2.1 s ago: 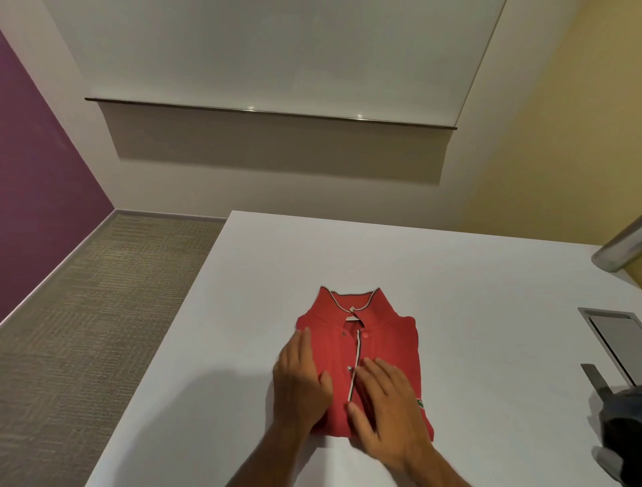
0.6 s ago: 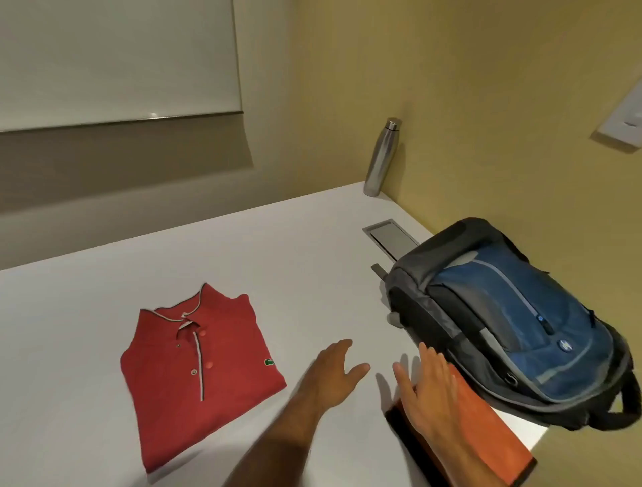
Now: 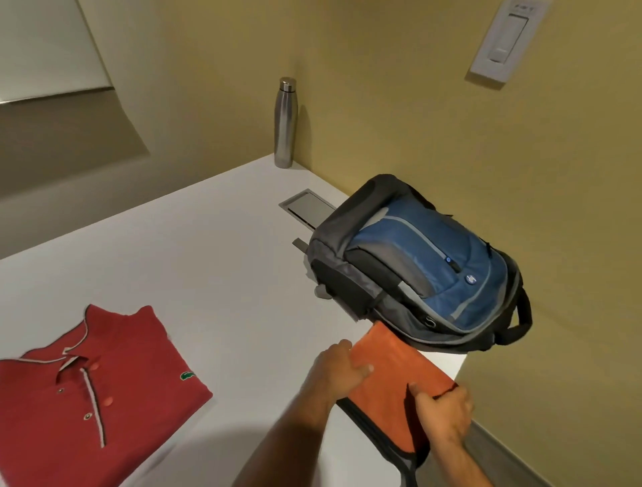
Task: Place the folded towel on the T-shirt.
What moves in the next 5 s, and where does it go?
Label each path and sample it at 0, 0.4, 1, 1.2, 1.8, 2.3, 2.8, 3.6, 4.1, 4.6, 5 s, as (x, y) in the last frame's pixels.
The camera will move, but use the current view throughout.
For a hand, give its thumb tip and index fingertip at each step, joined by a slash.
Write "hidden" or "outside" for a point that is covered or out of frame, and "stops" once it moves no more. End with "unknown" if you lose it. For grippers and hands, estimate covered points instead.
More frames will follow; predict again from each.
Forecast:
red polo T-shirt: (92, 404) (92, 404) (92, 404) (92, 404) (92, 404) (92, 404) (92, 404) (92, 404) (91, 347) (177, 338) (198, 357)
orange towel with black trim: (393, 392) (400, 391) (341, 387) (287, 371) (114, 390) (94, 411) (93, 412) (93, 412) (124, 411) (156, 411) (153, 422)
left hand: (373, 361)/(352, 344) (363, 373)/(352, 360) (313, 387)/(311, 337) (261, 381)/(247, 336) (77, 436)/(42, 390) (44, 471)/(20, 429) (111, 415)/(54, 414) (109, 418)/(34, 408) (131, 432)/(84, 408) (116, 460)/(129, 368) (99, 462)/(132, 368)
right hand: (410, 389)/(447, 393) (421, 415)/(430, 412) (368, 377)/(380, 363) (321, 354)/(326, 335) (167, 348)/(163, 321) (143, 363)/(145, 334) (94, 416)/(109, 355) (99, 395)/(132, 331) (114, 417)/(154, 353) (117, 482)/(180, 411) unknown

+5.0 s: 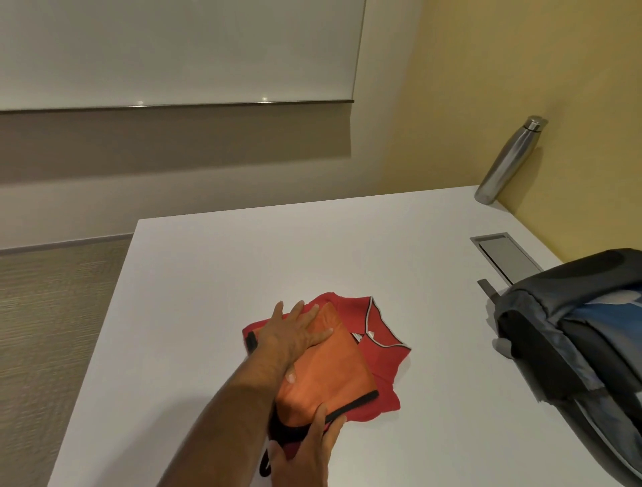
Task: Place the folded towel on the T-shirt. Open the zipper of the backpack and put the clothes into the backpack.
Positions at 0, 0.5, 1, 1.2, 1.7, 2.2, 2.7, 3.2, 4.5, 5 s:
red polo T-shirt: (369, 343) (372, 346) (357, 338) stops
orange towel with black trim: (316, 374) (319, 375) (298, 341) stops
blue and gray backpack: (587, 346) (587, 346) (587, 346) (587, 346) outside outside (597, 362) (594, 354) (585, 345) (592, 350)
left hand: (291, 380)/(329, 325) (362, 359)/(368, 306) (557, 418)/(528, 347) outside/(603, 375) outside (627, 390)/(622, 394) (526, 322)/(518, 309) (538, 315)/(525, 284) outside outside

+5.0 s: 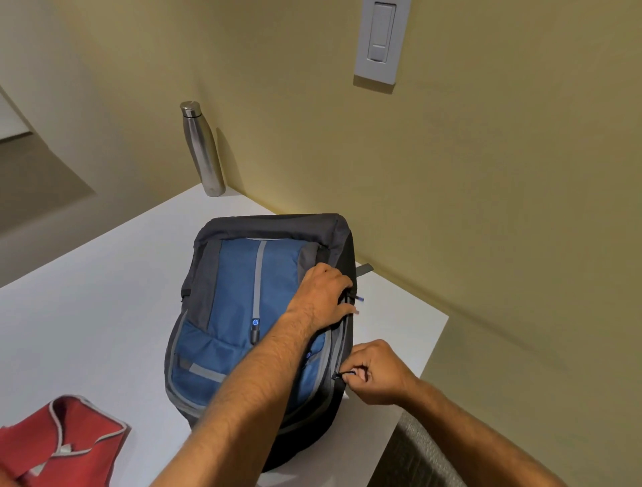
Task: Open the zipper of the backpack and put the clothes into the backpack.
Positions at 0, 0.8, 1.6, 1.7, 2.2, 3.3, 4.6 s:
blue and gray backpack: (261, 326) (265, 328) (261, 332) (262, 333) (266, 330) (274, 323) (277, 321)
left hand: (355, 308)/(346, 286) (321, 354)/(311, 347) (322, 416)/(296, 432) (320, 421)/(302, 442) (306, 435)/(304, 438) (191, 433)/(200, 428) (179, 434)/(189, 422)
right hand: (348, 375)/(352, 382) (351, 389)/(345, 388) (305, 452)/(312, 448) (300, 456)/(308, 450) (310, 410)/(303, 398) (326, 396)/(313, 384) (184, 412)/(208, 403)

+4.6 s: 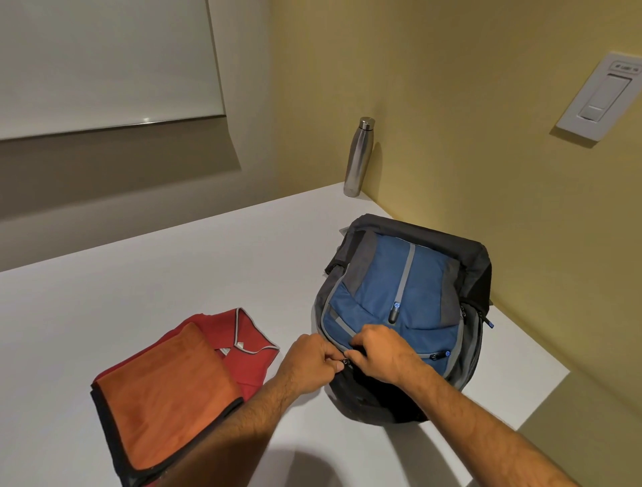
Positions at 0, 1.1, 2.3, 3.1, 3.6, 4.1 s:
red polo T-shirt: (235, 353) (235, 353) (235, 353) (239, 356) (237, 340) (243, 428)
orange towel with black trim: (166, 397) (166, 397) (166, 397) (183, 393) (185, 398) (184, 404)
left hand: (339, 363)/(346, 358) (315, 290)/(318, 288) (311, 286)/(309, 275) (147, 372)/(103, 372) (149, 394)/(111, 403) (145, 394)/(118, 399)
right hand: (346, 349)/(358, 351) (375, 305)/(386, 314) (364, 341)/(378, 346) (227, 363)/(241, 339) (171, 377)/(228, 326) (164, 403)/(202, 370)

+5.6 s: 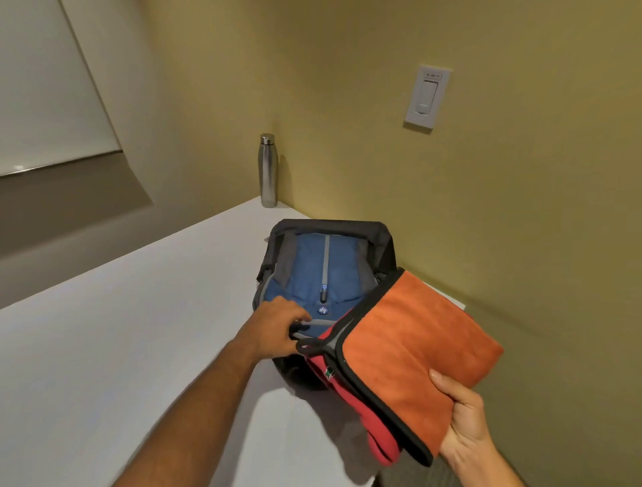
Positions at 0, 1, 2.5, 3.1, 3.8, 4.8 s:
red polo T-shirt: (366, 417) (325, 405) (295, 350) stops
orange towel with black trim: (411, 356) (385, 368) (316, 349) stops
blue and gray backpack: (324, 291) (331, 298) (340, 309) (340, 307) (350, 311) (369, 310)
left hand: (316, 350)/(309, 327) (324, 243)/(315, 244) (330, 222)/(323, 222) (336, 305)/(331, 298) (253, 293)/(251, 286) (267, 286)/(268, 291)
right hand: (431, 387)/(407, 359) (384, 382)/(378, 364) (365, 348)/(378, 338) (405, 290)/(396, 285) (274, 260)/(270, 263) (269, 267)/(269, 266)

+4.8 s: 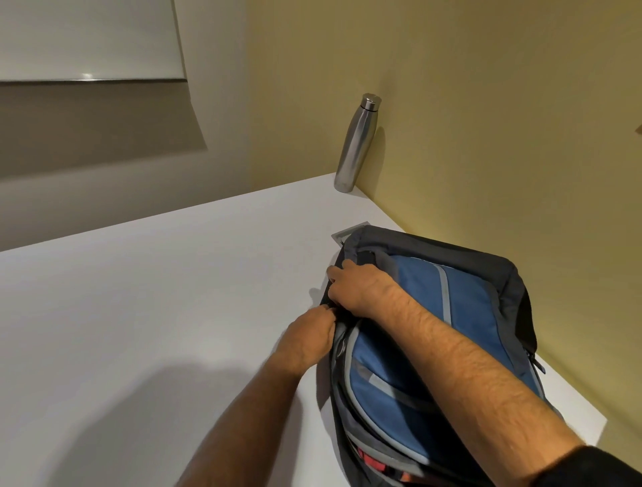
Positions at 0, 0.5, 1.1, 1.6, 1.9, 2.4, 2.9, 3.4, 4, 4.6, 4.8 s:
blue and gray backpack: (436, 356) (439, 358) (441, 364) (446, 378) (446, 386) (448, 388) (446, 392) (450, 398) (456, 409) (467, 421) (464, 421)
left hand: (335, 318)/(333, 322) (311, 352)/(308, 358) (317, 415)/(319, 415) (313, 428)/(319, 430) (322, 389)/(326, 405) (312, 394)/(320, 405) (335, 392)/(326, 397) (328, 386)/(321, 406) (430, 464)/(439, 465) outside outside
right hand: (346, 294)/(344, 291) (351, 295)/(341, 290) (333, 323)/(323, 312) (329, 415)/(322, 401) (332, 424)/(332, 426) (330, 447)/(337, 456) outside outside outside outside outside

